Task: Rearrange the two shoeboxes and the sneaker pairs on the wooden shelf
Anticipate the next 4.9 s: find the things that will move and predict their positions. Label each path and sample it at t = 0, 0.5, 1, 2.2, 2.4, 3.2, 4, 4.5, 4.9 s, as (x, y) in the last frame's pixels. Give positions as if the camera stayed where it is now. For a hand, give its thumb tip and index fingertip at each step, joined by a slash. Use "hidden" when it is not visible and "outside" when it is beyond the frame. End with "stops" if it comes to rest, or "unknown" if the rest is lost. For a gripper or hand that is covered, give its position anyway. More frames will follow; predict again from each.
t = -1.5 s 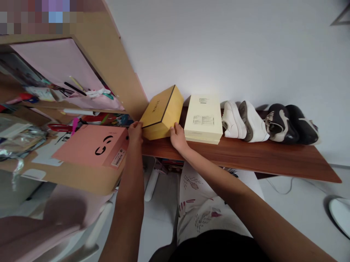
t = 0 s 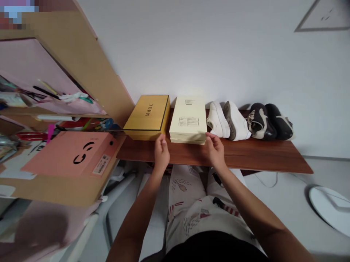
cream shoebox: (189, 119) (189, 120) (185, 115) (192, 115) (196, 113) (187, 120) stops
left hand: (163, 140)/(161, 134) (177, 142)/(175, 136) (170, 130)/(166, 120) (175, 135)/(175, 132) (179, 133)/(181, 134) (174, 129)/(173, 129) unknown

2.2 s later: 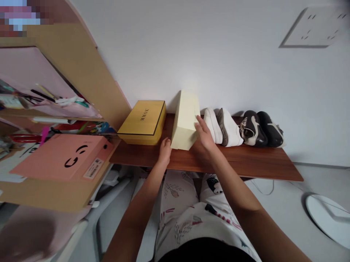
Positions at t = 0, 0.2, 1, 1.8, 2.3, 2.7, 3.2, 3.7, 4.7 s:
right hand: (196, 123)/(197, 116) (205, 125)/(202, 120) (195, 138)/(192, 137) (203, 140)/(203, 136) (240, 140)/(243, 139) (232, 141)/(238, 137) (229, 143)/(233, 139) (229, 141)/(230, 133) (226, 141)/(224, 134)

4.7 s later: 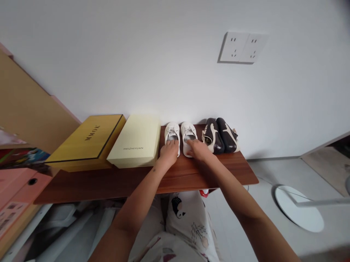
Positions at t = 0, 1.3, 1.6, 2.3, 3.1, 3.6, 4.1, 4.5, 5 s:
mustard yellow shoebox: (87, 142) (87, 142) (87, 142) (87, 142) (87, 142) (87, 142) (87, 140) (80, 139) (92, 143)
cream shoebox: (136, 140) (136, 140) (136, 140) (136, 140) (136, 140) (136, 140) (138, 141) (139, 142) (143, 142)
left hand: (176, 154)/(177, 147) (218, 153)/(211, 144) (218, 153)/(214, 145) (216, 152)/(219, 145) (216, 156)/(220, 146) (116, 177)/(119, 181) (71, 156)/(68, 159) (86, 173)/(85, 169) (100, 173)/(99, 173)
right hand: (188, 154)/(187, 146) (228, 145)/(233, 146) (228, 145)/(234, 144) (224, 147)/(226, 141) (227, 148)/(230, 142) (157, 189)/(159, 189) unknown

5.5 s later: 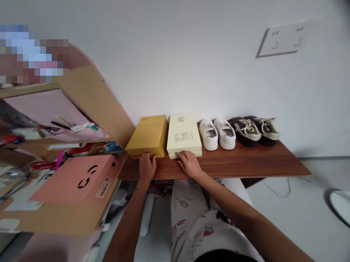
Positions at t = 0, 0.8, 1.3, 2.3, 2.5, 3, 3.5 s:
black sneaker with cream stripe: (246, 131) (246, 131) (246, 131) (253, 126) (248, 128) (251, 128) (251, 128)
black sneaker with cream stripe: (265, 130) (265, 130) (265, 130) (270, 123) (267, 126) (266, 124) (264, 126)
left hand: (156, 157)/(155, 156) (216, 138)/(212, 138) (210, 143)/(203, 141) (252, 131)/(251, 133) (249, 135)/(246, 134) (232, 172)/(233, 162) (151, 166)/(147, 160)
right hand: (181, 161)/(178, 157) (234, 136)/(237, 136) (239, 142)/(237, 143) (286, 132)/(288, 133) (285, 132)/(287, 130) (279, 132)/(284, 130) (264, 150)/(265, 147)

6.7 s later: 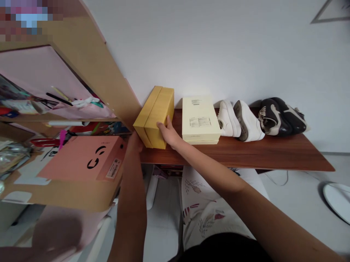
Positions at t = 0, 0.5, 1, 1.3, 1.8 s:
left hand: (141, 126)/(146, 125) (128, 127)/(131, 126) (134, 128)/(133, 124) (136, 129)/(137, 126) unknown

